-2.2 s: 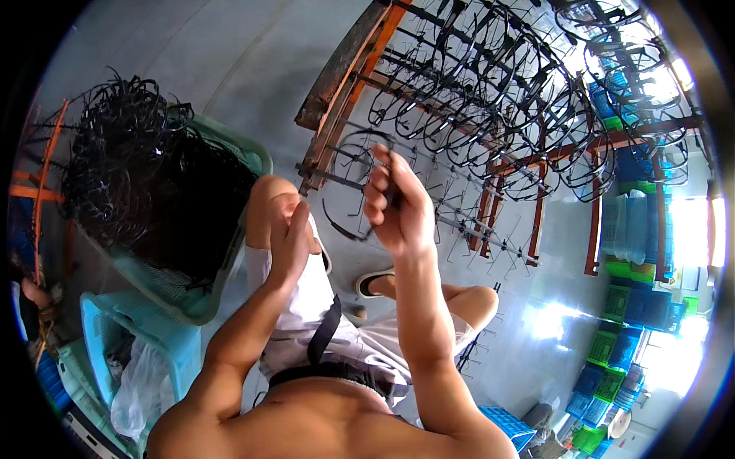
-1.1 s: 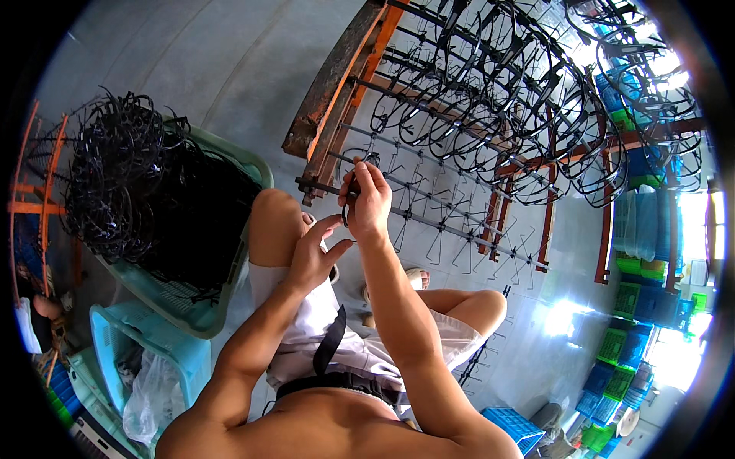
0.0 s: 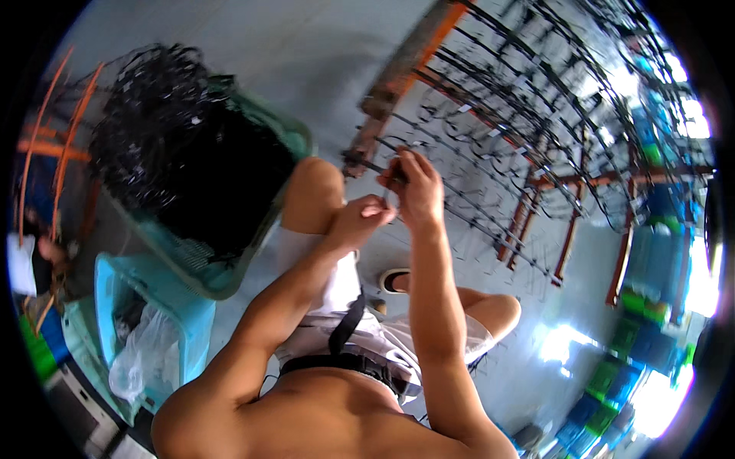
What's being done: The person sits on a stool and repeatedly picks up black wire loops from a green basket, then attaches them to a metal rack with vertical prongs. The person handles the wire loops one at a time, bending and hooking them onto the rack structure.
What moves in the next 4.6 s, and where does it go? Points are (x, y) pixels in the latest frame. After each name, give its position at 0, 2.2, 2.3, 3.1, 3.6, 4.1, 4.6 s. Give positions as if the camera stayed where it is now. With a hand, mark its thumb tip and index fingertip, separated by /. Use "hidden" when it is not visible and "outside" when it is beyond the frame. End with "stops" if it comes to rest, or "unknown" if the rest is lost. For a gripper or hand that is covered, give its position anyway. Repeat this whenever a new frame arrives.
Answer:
black plastic glasses frame: (396, 178) (410, 170) stops
black plastic glasses frame: hidden hidden hidden (468, 192) (445, 188) (444, 189) (437, 199)
small bunch of black glasses frames: hidden (234, 209) (229, 212) (302, 207) (336, 193) (337, 199) (341, 196)
left hand: (392, 210)/(393, 211) (208, 218)/(226, 203) (215, 216)/(232, 195) (370, 226)/(373, 210) (396, 214)/(384, 207) (394, 211)/(382, 208) (399, 204)/(386, 208)
right hand: (406, 153)/(396, 150) (243, 207)/(239, 193) (242, 213)/(237, 203) (500, 192)/(493, 195) (450, 179)/(448, 187) (445, 180)/(441, 188) (444, 188)/(439, 192)

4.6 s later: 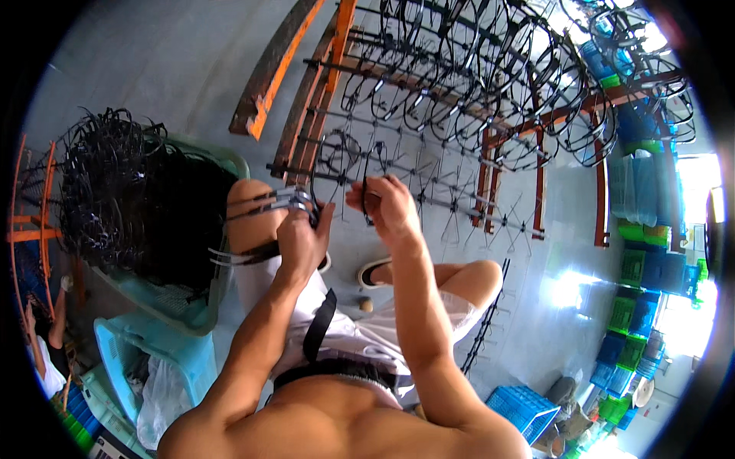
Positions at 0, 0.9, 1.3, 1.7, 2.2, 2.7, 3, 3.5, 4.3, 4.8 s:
black plastic glasses frame: hidden hidden hidden (473, 216) (419, 189) (417, 190) (419, 189) (415, 198) (421, 196) (423, 192)
black plastic glasses frame: hidden hidden hidden (278, 298) (309, 226) (310, 224) (310, 223) (309, 207) (309, 208) (447, 293)
small bunch of black glasses frames: (273, 212) (239, 248) (295, 266) hidden hidden hidden hidden hidden hidden hidden
left hand: (331, 204)/(321, 211) (300, 233)/(302, 209) (330, 294)/(342, 229) (348, 297)/(350, 256) (373, 224)/(362, 222) (373, 223)/(364, 222) (374, 223)/(364, 221) (376, 211)/(366, 213) (372, 217)/(362, 213) (402, 274)/(396, 245)
right hand: (374, 174)/(370, 180) (358, 217)/(380, 190) (340, 290)/(328, 255) (500, 212)/(494, 205) (420, 177)/(419, 187) (417, 179)/(416, 187) (419, 184)/(418, 192) (417, 198)/(409, 205) (426, 198)/(419, 205) (462, 293)/(446, 283)

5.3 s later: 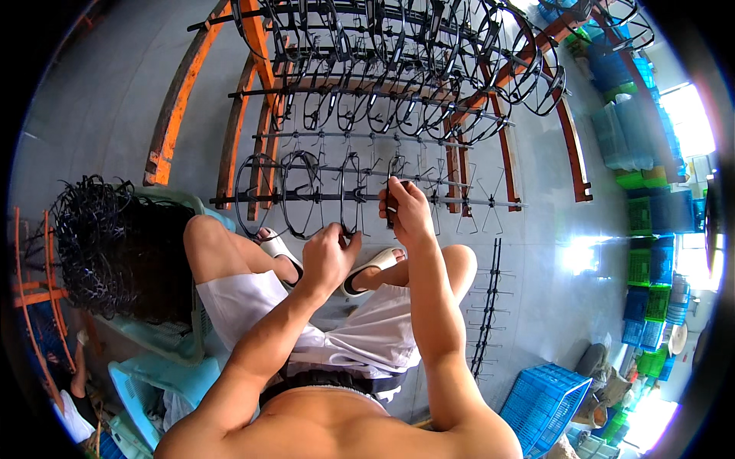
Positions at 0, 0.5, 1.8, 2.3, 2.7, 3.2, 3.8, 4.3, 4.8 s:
black plastic glasses frame: hidden hidden hidden (200, 306) (518, 219) (431, 184) (436, 199) (432, 199) (419, 194)
left hand: (358, 233)/(345, 237) (357, 227)/(346, 231) (190, 234)/(186, 238) (187, 289)/(177, 274) (174, 254)/(160, 227) (182, 280)/(162, 248) (184, 269)/(165, 257) (423, 259)/(420, 228) (378, 235)/(368, 206)
right hand: (394, 176)/(389, 186) (395, 186)/(391, 193) (278, 278)/(277, 268) (210, 250)/(207, 267) (550, 217)/(533, 211) (437, 164)/(426, 164) (442, 174)/(432, 176) (442, 172)/(428, 171) (420, 172)/(413, 167)

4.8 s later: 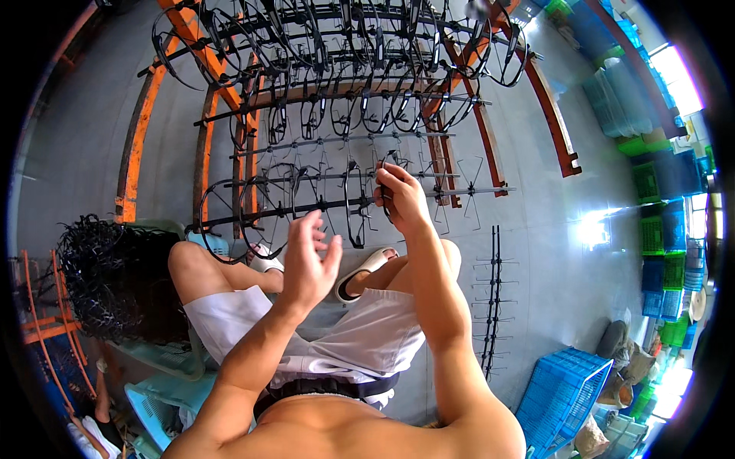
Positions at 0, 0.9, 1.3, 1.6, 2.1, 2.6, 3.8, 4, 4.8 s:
bunch of black glasses frames: hidden hidden hidden hidden hidden hidden (151, 332) (147, 324) (175, 319)
left hand: (340, 242)/(323, 215) (365, 238)/(357, 238) (364, 240)/(358, 241) (364, 234)/(356, 234) (363, 229)/(355, 227) (362, 238)/(356, 235) (157, 338)/(154, 337) (155, 338)/(144, 327) (174, 323)/(164, 311)
right hand: (383, 170)/(378, 166) (389, 170)/(383, 167) (392, 173)/(386, 167) (393, 179)/(385, 178) (397, 186)/(387, 193) (393, 172)/(384, 181) (152, 311)/(126, 296) (152, 314)/(150, 308) (253, 349)/(235, 334)

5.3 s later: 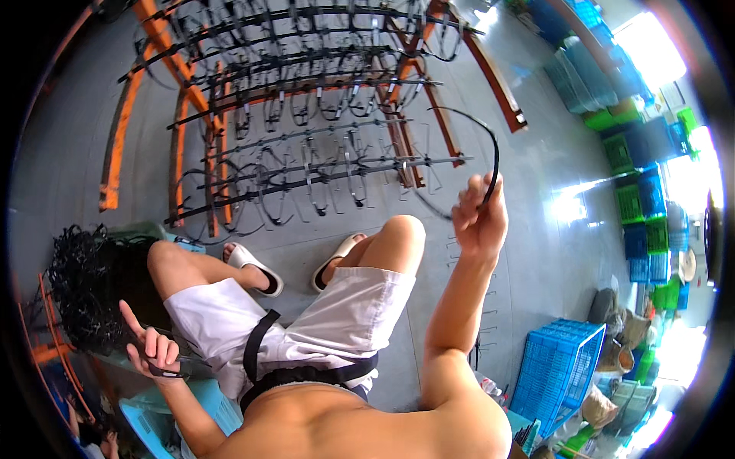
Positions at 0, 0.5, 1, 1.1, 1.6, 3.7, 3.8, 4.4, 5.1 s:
black plastic glasses frame: (482, 161) (420, 166) (424, 161) stops
bunch of black glasses frames: (164, 367) (214, 320) (314, 246) (319, 247) (322, 245) (327, 296) (331, 296) (293, 307) (318, 282)
left hand: (132, 347)/(123, 302) (268, 271)/(265, 260) (359, 218)/(357, 202) (361, 216)/(357, 204) (363, 211)/(358, 207) (370, 239)/(368, 227) (370, 241)/(368, 229) (354, 313)/(355, 300) (361, 317)/(361, 311)
right hand: (496, 187)/(483, 181) (425, 148)/(423, 153) (428, 155)/(427, 157) (427, 154)/(426, 156) (421, 148)/(420, 152) (357, 248)/(341, 229) (358, 251)/(340, 235) (333, 321)/(315, 319) (340, 282)/(338, 269)

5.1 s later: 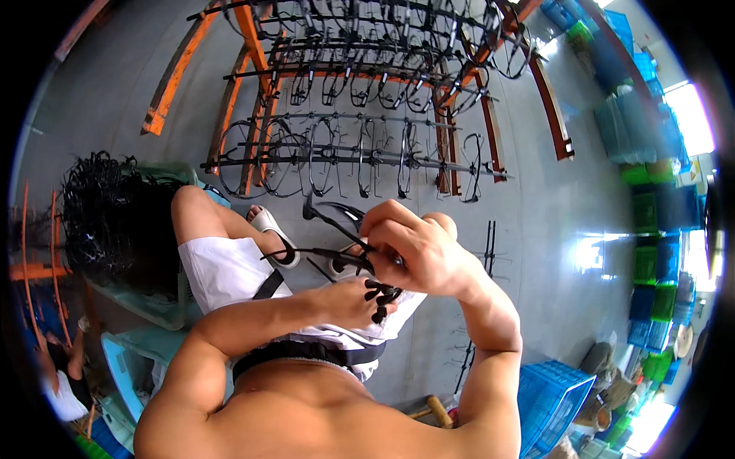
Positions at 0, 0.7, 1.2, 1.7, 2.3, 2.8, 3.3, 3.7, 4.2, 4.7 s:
black plastic glasses frame: hidden hidden hidden hidden hidden (411, 275) (446, 163) (436, 154) (438, 158) (443, 160)
bunch of black glasses frames: (350, 255) (358, 257) (364, 277) (357, 281) (320, 263) (330, 216) (346, 236) (350, 196) (357, 186) (357, 187)
left hand: (380, 301)/(381, 295) (363, 308)/(353, 297) (358, 333)/(360, 322) (357, 333)/(369, 321) (367, 295)/(369, 287) (360, 275)/(343, 266) (408, 227)/(406, 216) (405, 202)/(397, 201) (409, 190)/(402, 193) (408, 193)/(401, 195)
right hand: (379, 255)/(380, 241) (360, 227)/(364, 216) (369, 266)/(345, 228) (461, 179)/(452, 184) (421, 252)/(427, 228) (428, 280)/(413, 291) (455, 145)/(440, 151) (431, 143)/(425, 147) (430, 157)/(427, 159) (435, 150)/(432, 159)

